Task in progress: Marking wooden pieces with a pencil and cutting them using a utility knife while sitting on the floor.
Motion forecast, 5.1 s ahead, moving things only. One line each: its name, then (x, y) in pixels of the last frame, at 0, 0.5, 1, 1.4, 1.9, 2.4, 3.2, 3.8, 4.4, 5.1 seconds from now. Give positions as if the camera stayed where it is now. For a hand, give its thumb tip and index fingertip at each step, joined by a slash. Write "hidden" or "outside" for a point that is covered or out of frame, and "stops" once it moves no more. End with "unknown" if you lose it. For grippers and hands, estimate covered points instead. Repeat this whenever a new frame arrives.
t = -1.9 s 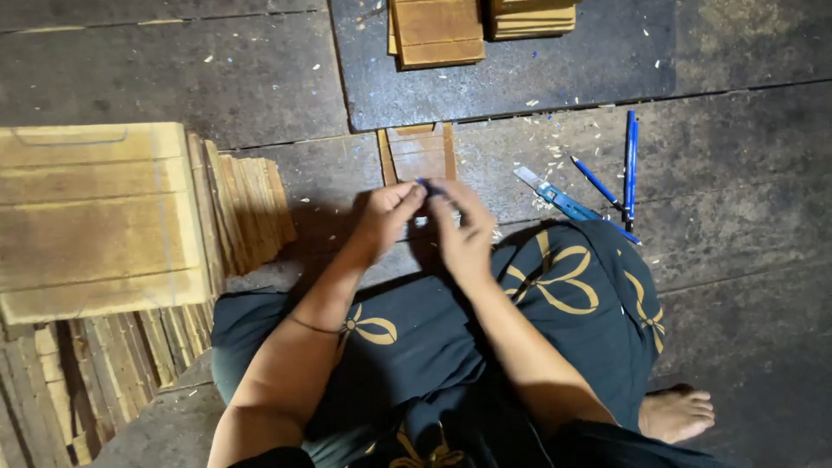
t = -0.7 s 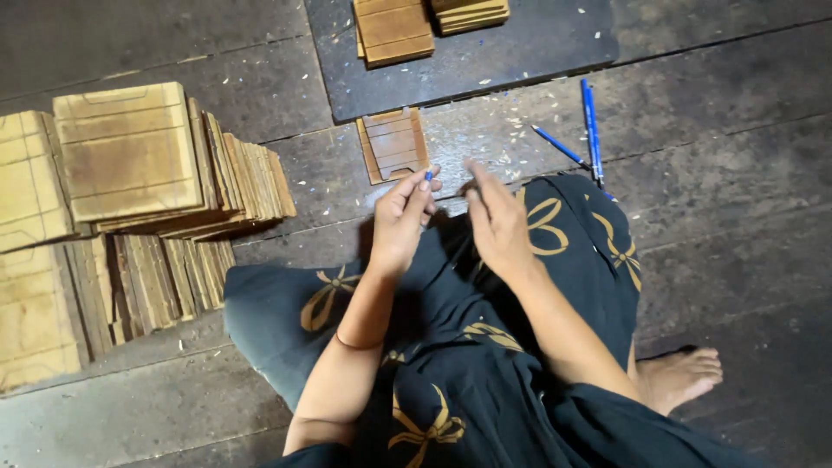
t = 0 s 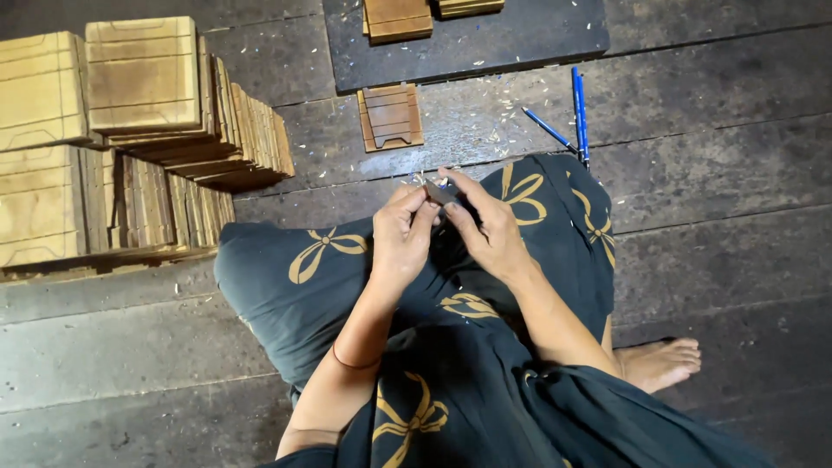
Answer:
short blue pencil: (430, 199) (449, 201) (449, 196) (448, 191) (448, 195) (449, 195) (435, 208) (446, 198) stops
blue utility knife: (455, 208) (467, 203) (479, 198) (469, 201) (548, 156) (469, 202) (576, 153) (474, 202) (477, 203) (470, 202)
left hand: (431, 199)/(444, 204) (442, 206)/(454, 193) (445, 194)/(448, 177) (448, 201)/(452, 182) (445, 206)/(445, 186) (454, 208)/(453, 189) (437, 219)/(437, 200) (453, 209)/(447, 188) (458, 211)/(452, 191) (454, 208)/(449, 183)
right hand: (450, 204)/(442, 169) (536, 162)/(529, 141) (467, 199)/(465, 160) (459, 201)/(452, 168) (546, 165)/(536, 140) (455, 201)/(450, 168) (572, 154)/(562, 134) (454, 200)/(449, 168) (461, 198)/(454, 171) (507, 172)/(498, 144)

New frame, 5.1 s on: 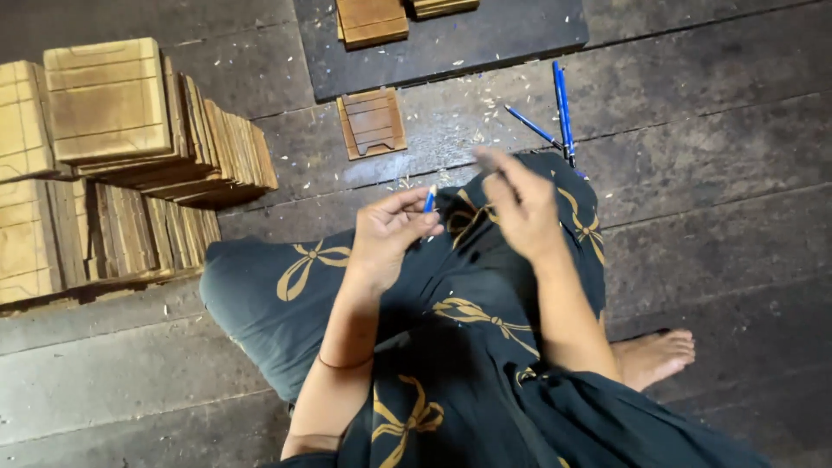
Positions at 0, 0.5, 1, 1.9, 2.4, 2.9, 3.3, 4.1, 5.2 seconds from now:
short blue pencil: (429, 203) (426, 199) (426, 223) (425, 206) (405, 213) (421, 206) (422, 202) (390, 187) (398, 91)
blue utility knife: (450, 214) (445, 214) (506, 172) (450, 213) (537, 155) (450, 208) (449, 210) (482, 117) (482, 110)
left hand: (436, 218)/(429, 192) (442, 217)/(429, 192) (432, 241)/(430, 209) (433, 222)/(431, 203) (407, 229)/(407, 203) (424, 215)/(421, 192) (424, 216)/(425, 197) (392, 183)/(391, 167) (370, 142)/(363, 116)
right hand: (487, 178)/(476, 151) (431, 209)/(422, 177) (504, 171)/(498, 156) (430, 207)/(420, 181) (535, 155)/(527, 133) (431, 206)/(423, 172) (428, 208)/(420, 180) (456, 121)/(462, 97) (404, 98)/(400, 92)

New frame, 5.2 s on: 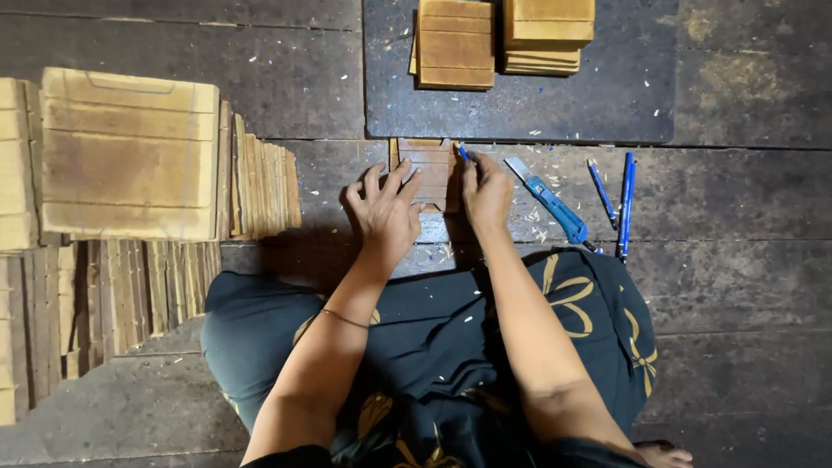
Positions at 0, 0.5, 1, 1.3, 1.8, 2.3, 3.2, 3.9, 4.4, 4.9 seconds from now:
short blue pencil: (463, 155) (461, 155) (460, 155) (446, 184) (422, 235) hidden hidden (406, 200) (482, 180) (416, 140)
left hand: (420, 206)/(420, 177) (419, 206)/(421, 176) (419, 205)/(419, 175) (421, 205)/(421, 176) (403, 171)/(410, 172) (408, 138)/(428, 32) (414, 143)/(428, 36) (395, 134)/(422, 43) (411, 162)/(417, 158) (413, 193)/(420, 165)
right hand: (468, 164)/(464, 155) (461, 201)/(456, 197) (468, 164)/(462, 160) (463, 181)/(454, 177) (434, 254)/(427, 233) (392, 206)/(394, 201) (410, 251)/(408, 244) (406, 220)/(403, 212) (495, 189)/(488, 178) (426, 145)/(422, 140)

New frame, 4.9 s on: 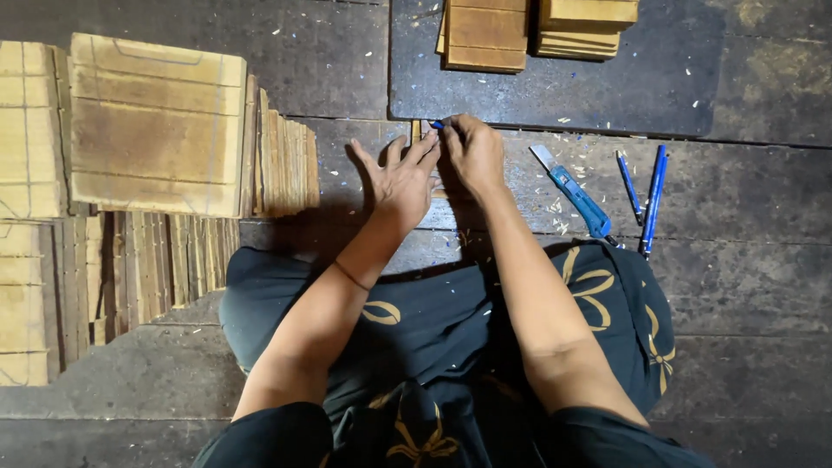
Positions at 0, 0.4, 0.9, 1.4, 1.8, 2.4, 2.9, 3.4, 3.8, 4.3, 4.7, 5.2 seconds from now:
short blue pencil: (438, 125) hidden hidden hidden (471, 161) (442, 200) (438, 204) (441, 200) (458, 198) (442, 203) (440, 203) (469, 202)
left hand: (432, 179)/(440, 151) (430, 181)/(439, 155) (426, 180)/(439, 155) (436, 188)/(433, 178) (425, 179)/(439, 152) (430, 182)/(442, 150) (439, 183)/(443, 146) (428, 184)/(442, 148) (427, 180)/(442, 147) (427, 182)/(441, 147) (432, 181)/(441, 147) (427, 179)/(437, 152)
right hand: (449, 130)/(444, 125) (446, 126)/(440, 130) (453, 119)/(455, 113) (452, 137)/(456, 125) (474, 174)/(473, 171) (446, 215)/(446, 205) (450, 221)/(446, 203) (447, 214)/(452, 220) (461, 214)/(466, 215) (449, 213)/(453, 219) (440, 214)/(443, 208) (476, 214)/(474, 206)

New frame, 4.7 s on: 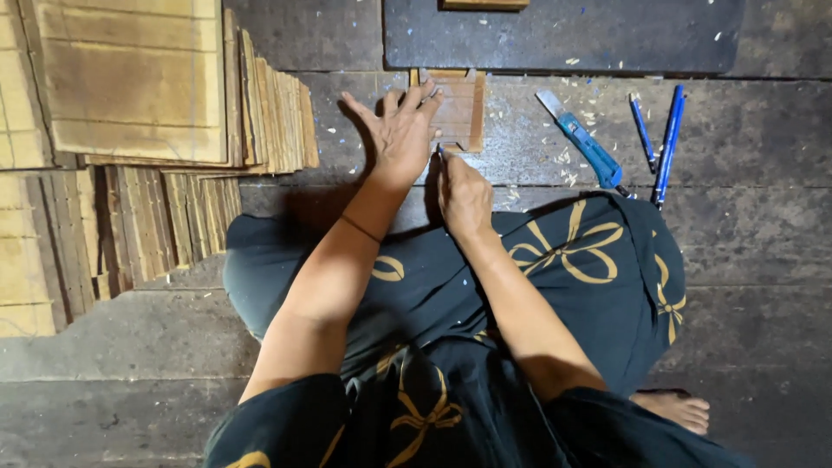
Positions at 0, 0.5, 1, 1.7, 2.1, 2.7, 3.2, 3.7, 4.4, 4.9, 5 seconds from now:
short blue pencil: (441, 153) (472, 152) (550, 126) (562, 145) (564, 142) (563, 139) (563, 130) (561, 118) (558, 128) (567, 133) (567, 135)
thin notched brown template: (449, 109) (449, 109) (508, 127) (519, 139) (523, 135) (523, 134) (526, 128) (529, 112) (519, 125) stops
reddish-brown grooved wooden piece: (449, 110) (449, 110) (448, 112) (436, 156) (136, 87) (136, 73) (139, 100) stops
golden-brown grooved wooden piece: (485, 3) (485, 3) (485, 3) (485, 3) (485, 3) (485, 3) (485, 3) outside (420, 132) (426, 126) (428, 125)
left hand: (433, 132)/(441, 94) (428, 130)/(436, 100) (428, 127)/(412, 87) (466, 204)/(418, 117) (243, 163)/outside (205, 59)/outside (394, 28)/outside outside (450, 168)/(416, 111) (421, 175)/(415, 130) (426, 170)/(416, 129)
right hand: (442, 165)/(445, 159) (480, 164)/(477, 156) (477, 151)/(539, 126) (485, 157)/(555, 138) (493, 151)/(560, 134) (491, 151)/(559, 133) (491, 138)/(560, 126) (491, 124)/(553, 115) (487, 133)/(551, 124) (492, 137)/(557, 130) (493, 137)/(562, 132)

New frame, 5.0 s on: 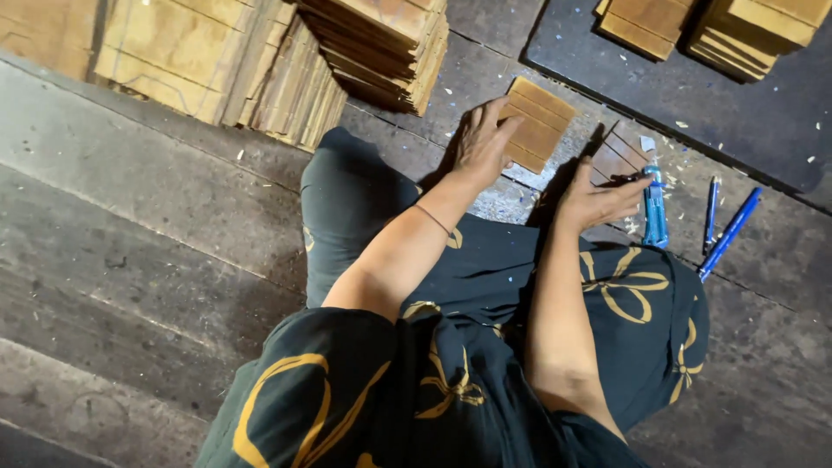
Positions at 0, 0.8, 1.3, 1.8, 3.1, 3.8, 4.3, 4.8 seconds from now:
short blue pencil: (653, 185) (594, 136) (576, 143) (578, 134) (598, 127) (579, 123) (581, 122) (586, 113)
thin notched brown template: (619, 156) (550, 122) (541, 120) (545, 112) stops
golden-brown grooved wooden piece: (533, 125) (540, 105) (545, 113) stops
left hand: (510, 164)/(521, 123) (500, 133)/(514, 97) (516, 157)/(525, 111) (520, 148)/(529, 108) (532, 160)/(545, 96) (532, 153)/(534, 108) (536, 145)/(537, 107) (534, 147)/(545, 111)
right hand: (582, 160)/(649, 180) (516, 131)/(589, 127) (534, 157)/(572, 138) (539, 148)/(573, 131) (599, 138)/(596, 130) (581, 136)/(581, 129) (581, 136)/(581, 128) (591, 124)/(589, 117)

